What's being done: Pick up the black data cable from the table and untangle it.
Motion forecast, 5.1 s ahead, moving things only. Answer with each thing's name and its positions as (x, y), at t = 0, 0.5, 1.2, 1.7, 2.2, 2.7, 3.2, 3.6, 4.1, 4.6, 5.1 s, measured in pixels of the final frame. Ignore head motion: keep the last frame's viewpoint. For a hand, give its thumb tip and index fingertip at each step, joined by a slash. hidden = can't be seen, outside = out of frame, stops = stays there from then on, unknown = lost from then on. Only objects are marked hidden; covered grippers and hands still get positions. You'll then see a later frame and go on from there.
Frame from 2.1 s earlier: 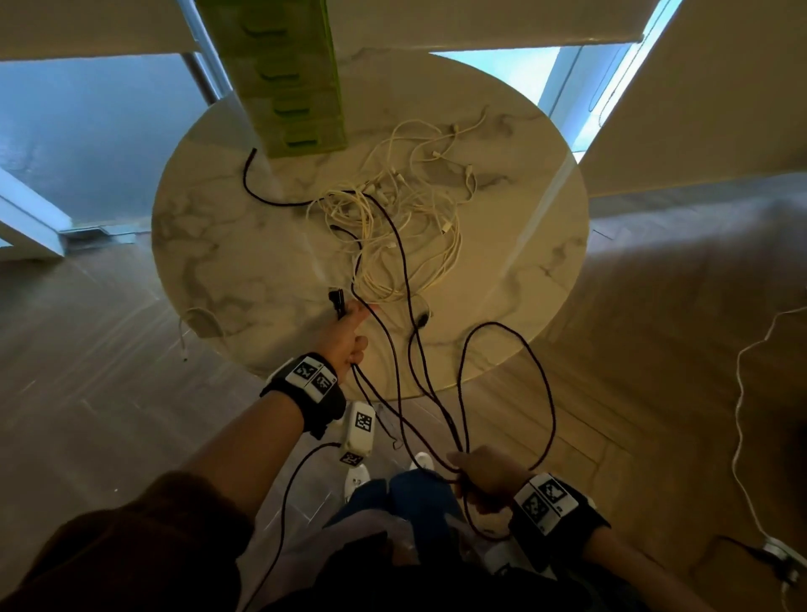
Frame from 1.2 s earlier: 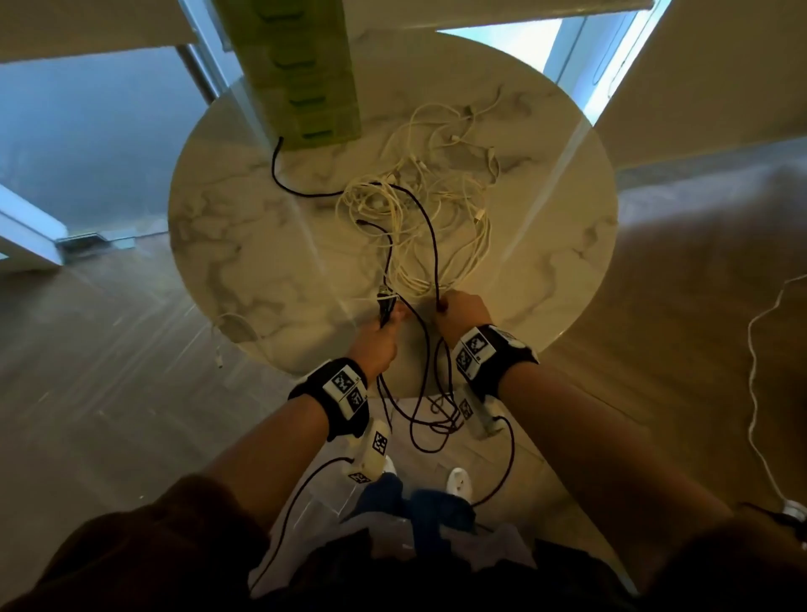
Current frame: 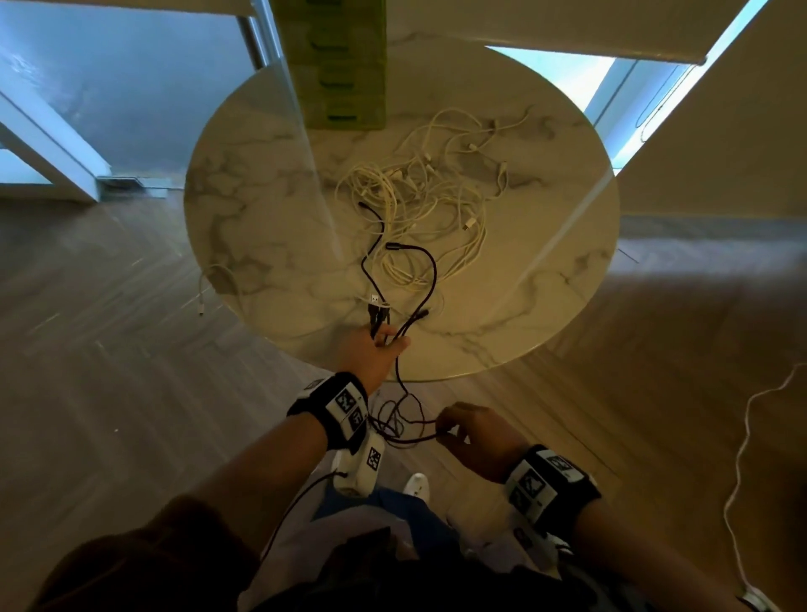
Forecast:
black data cable bunch: (396, 353) (396, 358) (393, 359) (393, 414) (381, 425) (363, 386) (352, 375) (365, 415) (366, 362) (370, 388) (343, 411)
left hand: (408, 336)/(399, 336) (402, 332)/(406, 331) (393, 346)/(401, 336) (383, 468)/(389, 457) (360, 438)/(370, 438) (333, 343)/(323, 360) (333, 345)/(328, 365) (335, 334)/(331, 358) (360, 299)/(344, 331) (372, 308)/(382, 311) (321, 348)/(338, 373)
right hand: (440, 433)/(434, 429) (425, 316)/(415, 331) (433, 319)/(432, 328) (431, 368)/(432, 378) (433, 310)/(429, 332) (386, 336)/(393, 345) (365, 378)/(367, 360) (395, 433)/(405, 408) (435, 288)/(413, 286) (424, 310)/(412, 301) (394, 324)/(394, 322)

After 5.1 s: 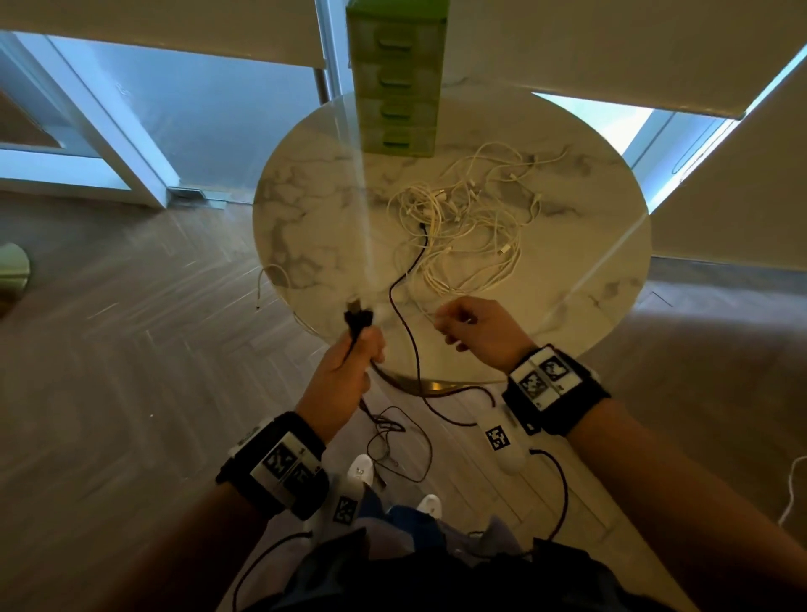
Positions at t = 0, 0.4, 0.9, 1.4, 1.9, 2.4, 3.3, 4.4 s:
black data cable bunch: (385, 385) (379, 374) (392, 323) (408, 334) (416, 377) (380, 383) (382, 339) (386, 359)
left hand: (371, 327)/(383, 351) (374, 320)/(376, 335) (396, 254)/(406, 266) (413, 254)/(420, 263) (406, 299)/(407, 318) (392, 366)/(384, 378) (414, 259)/(386, 270) (420, 318)/(414, 346)
right hand: (434, 318)/(433, 317) (395, 334)/(400, 340) (416, 361)/(411, 360) (441, 390)/(434, 385) (480, 417)/(473, 415) (410, 338)/(403, 326) (419, 407)/(412, 418) (439, 413)/(434, 425)

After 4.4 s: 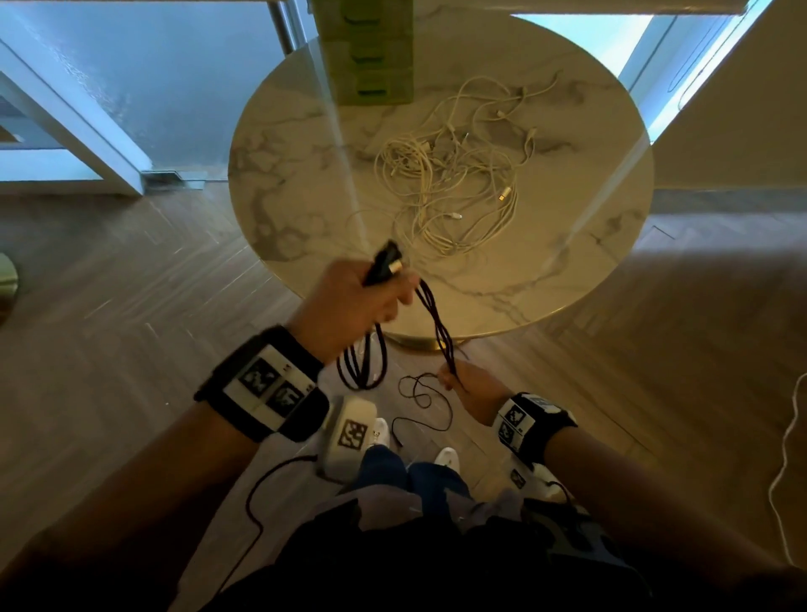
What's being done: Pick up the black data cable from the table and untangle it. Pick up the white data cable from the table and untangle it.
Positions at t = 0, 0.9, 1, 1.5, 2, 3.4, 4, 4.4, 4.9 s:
black data cable bunch: (385, 322) (397, 361) (391, 343) (372, 290) (359, 267) (330, 266) (405, 271) (443, 247) (438, 274)
left hand: (414, 274)/(410, 303) (423, 370)/(409, 363) (414, 345)/(395, 360) (388, 259)/(378, 287) (346, 251)/(340, 282) (364, 192)/(355, 227) (424, 208)/(428, 229) (449, 183)/(471, 192) (461, 247)/(476, 263)
right hand: (445, 370)/(441, 383) (413, 363)/(400, 364) (421, 351)/(411, 356) (429, 373)/(426, 376) (445, 414)/(443, 399) (502, 160)/(492, 170) (530, 214)/(522, 219) (495, 293)/(487, 290) (471, 174)/(453, 174)

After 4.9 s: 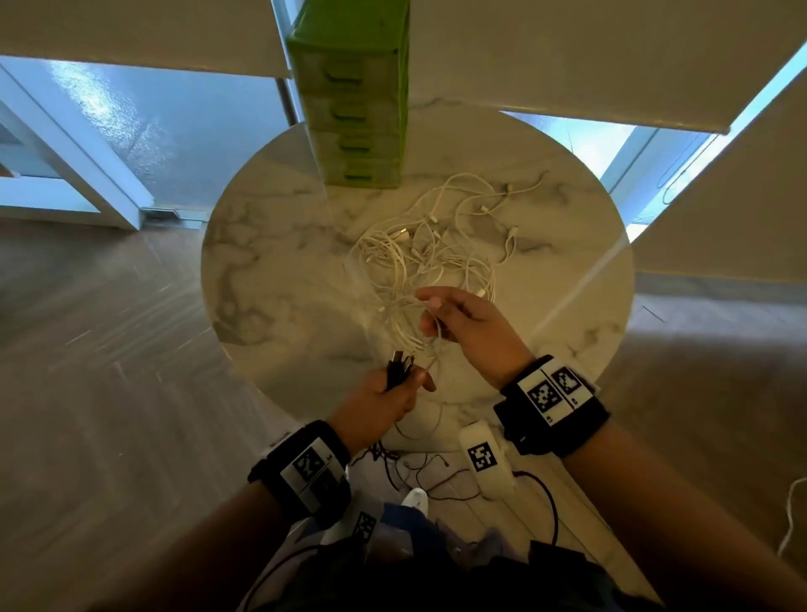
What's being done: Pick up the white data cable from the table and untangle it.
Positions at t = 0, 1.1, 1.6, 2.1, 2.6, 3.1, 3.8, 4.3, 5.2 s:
black data cable bunch: (391, 397) (328, 403) (336, 405) (337, 398) (339, 402) (353, 396) (365, 367) (363, 397) (369, 398)
tangled white data cables: (426, 268) (420, 279) (420, 284) (424, 283) (421, 283) (428, 281) (428, 280) (428, 279) (429, 288)
left hand: (419, 369)/(433, 390) (349, 315)/(322, 345) (374, 313)/(361, 361) (369, 322)/(389, 349) (371, 332)/(390, 353) (392, 374)/(401, 387) (395, 307)/(412, 322) (408, 380)/(417, 387) (420, 360)/(425, 374)
right hand: (433, 298)/(416, 293) (400, 420)/(396, 413) (434, 368)/(435, 368) (415, 396)/(414, 405) (416, 370)/(409, 348) (402, 327)/(384, 354) (409, 378)/(394, 388) (421, 338)/(408, 341) (425, 334)/(413, 347)

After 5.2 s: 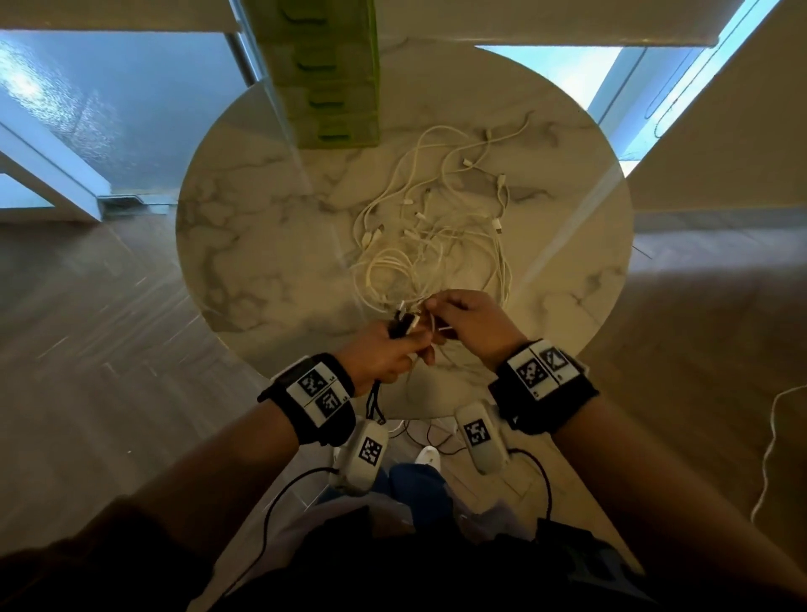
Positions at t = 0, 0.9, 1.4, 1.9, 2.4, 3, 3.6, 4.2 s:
black data cable bunch: (381, 372) (403, 285) (392, 317) (380, 317) (353, 302) (376, 304) (356, 279) (337, 300)
tangled white data cables: (431, 252) (439, 225) (436, 229) (436, 240) (436, 246) (437, 244) (433, 234) (417, 254)
left hand: (428, 328)/(435, 342) (426, 220)/(441, 222) (438, 258)/(438, 273) (421, 246)/(415, 273) (376, 223)/(378, 240) (412, 240)/(412, 247) (367, 210)/(370, 220) (353, 229)/(344, 244)
right hand: (430, 300)/(419, 315) (470, 318)/(463, 326) (424, 276)/(413, 282) (453, 266)/(441, 274) (466, 272)/(463, 290) (456, 244)/(448, 264) (483, 226)/(469, 246) (489, 308)/(474, 313)

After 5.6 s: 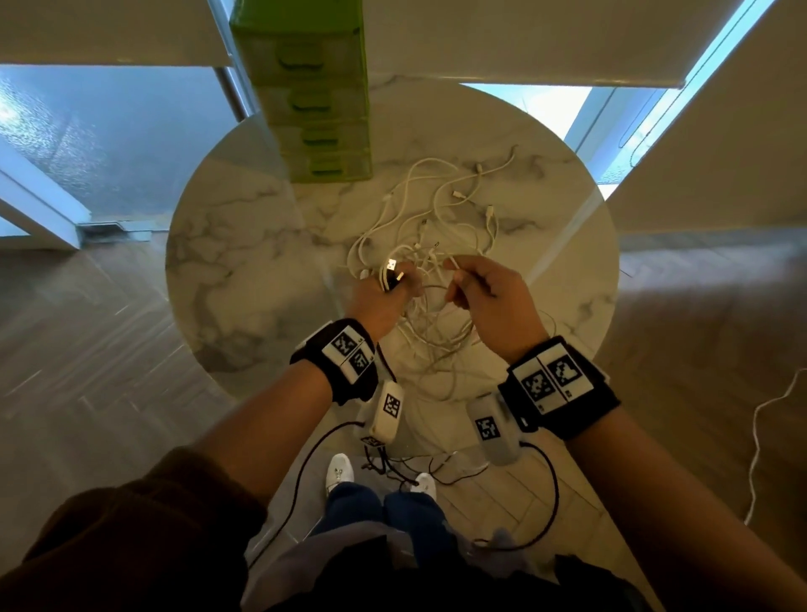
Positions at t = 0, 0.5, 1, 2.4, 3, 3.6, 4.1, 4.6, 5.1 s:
black data cable bunch: (382, 341) (370, 336) (338, 365) (350, 327) (347, 327) (351, 328) (359, 340) (336, 331) (366, 338)
tangled white data cables: (432, 278) (431, 269) (421, 276) (423, 278) (422, 274) (422, 276) (420, 280) (410, 283) (419, 276)
left hand: (420, 269)/(418, 284) (412, 285)/(403, 279) (358, 302)/(345, 288) (400, 272)/(397, 278) (402, 283)/(393, 282) (388, 258)/(377, 283) (398, 267)/(390, 290) (362, 255)/(359, 275) (406, 268)/(400, 285)
right hand: (461, 271)/(440, 266) (463, 194)/(436, 198) (456, 282)/(448, 279) (425, 272)/(416, 255) (420, 281)/(418, 280) (423, 294)/(412, 289) (416, 289)/(432, 296) (458, 299)/(460, 297) (399, 305)/(417, 302)

